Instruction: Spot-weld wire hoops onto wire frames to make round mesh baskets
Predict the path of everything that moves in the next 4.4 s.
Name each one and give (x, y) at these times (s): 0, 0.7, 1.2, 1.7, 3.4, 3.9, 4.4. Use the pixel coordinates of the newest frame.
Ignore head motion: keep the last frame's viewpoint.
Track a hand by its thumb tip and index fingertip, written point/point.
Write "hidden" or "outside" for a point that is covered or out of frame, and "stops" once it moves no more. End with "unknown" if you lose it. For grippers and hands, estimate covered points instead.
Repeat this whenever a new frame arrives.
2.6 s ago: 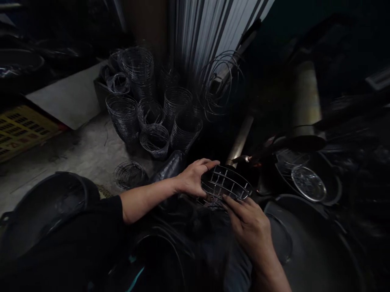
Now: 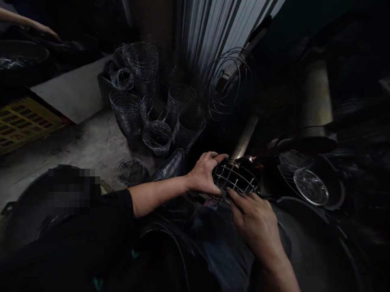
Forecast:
round wire mesh basket: (235, 182) (245, 170) (242, 166) (240, 161) (245, 166) (240, 163) (238, 164)
left hand: (225, 195)/(228, 156) (235, 180)/(236, 145) (239, 170)/(239, 139) (227, 171)/(225, 137) (236, 168)/(238, 140) (229, 170)/(223, 134) (226, 166)/(217, 144)
right hand: (232, 198)/(227, 190) (243, 180)/(238, 176) (250, 170)/(251, 164) (231, 195)/(233, 183) (248, 170)/(247, 164) (232, 194)/(240, 178) (218, 203)/(220, 189)

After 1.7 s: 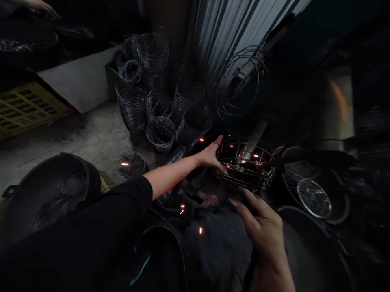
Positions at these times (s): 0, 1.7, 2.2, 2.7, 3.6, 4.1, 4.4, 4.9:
round wire mesh basket: (246, 165) (250, 172) (245, 168) (242, 169) (226, 189) (238, 194) (223, 202) (206, 208)
left hand: (231, 175)/(231, 139) (240, 173)/(245, 143) (233, 174)/(229, 136) (230, 170)/(222, 146) (219, 204)/(224, 162) (231, 206)/(239, 167) (214, 212)/(226, 174) (190, 212)/(207, 176)
right hand: (233, 201)/(237, 188) (254, 177)/(253, 170) (234, 199)/(243, 183) (219, 207)/(222, 192) (225, 206)/(222, 194) (234, 205)/(227, 195) unknown

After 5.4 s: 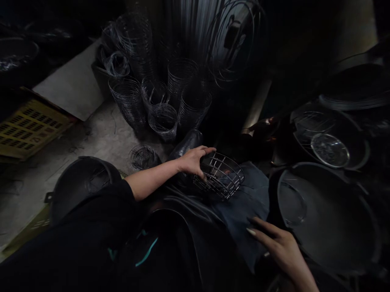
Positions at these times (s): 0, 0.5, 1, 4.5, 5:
round wire mesh basket: (220, 176) (233, 159) (252, 140) (222, 155) (234, 154)
left hand: (207, 182)/(216, 150) (221, 171)/(227, 134) (234, 154)/(239, 117) (211, 166)/(211, 134) (223, 163)/(224, 131)

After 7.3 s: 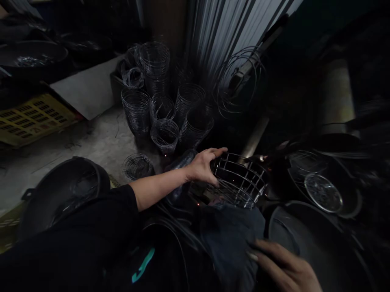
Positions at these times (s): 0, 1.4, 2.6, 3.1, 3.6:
round wire mesh basket: (239, 180) (253, 171) (250, 161) stops
left hand: (220, 186)/(227, 149) (243, 177)/(251, 145) (251, 146)/(253, 136) (248, 137)/(251, 135) (246, 135)/(250, 132)
right hand: (249, 246)/(245, 242) (253, 179)/(249, 175) unknown

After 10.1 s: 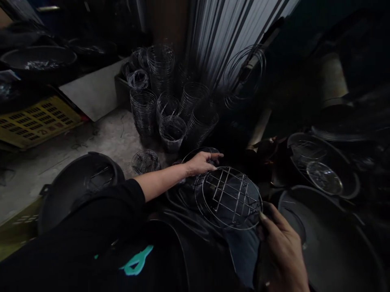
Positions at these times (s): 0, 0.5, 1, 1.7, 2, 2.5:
round wire mesh basket: (229, 197) (230, 198) (230, 200) (229, 201) (241, 194) (232, 198)
left hand: (215, 170)/(224, 157) (214, 174)/(228, 158) (202, 190)/(226, 167) (205, 158)/(208, 132) (227, 230)/(261, 241) (219, 172)/(228, 158)

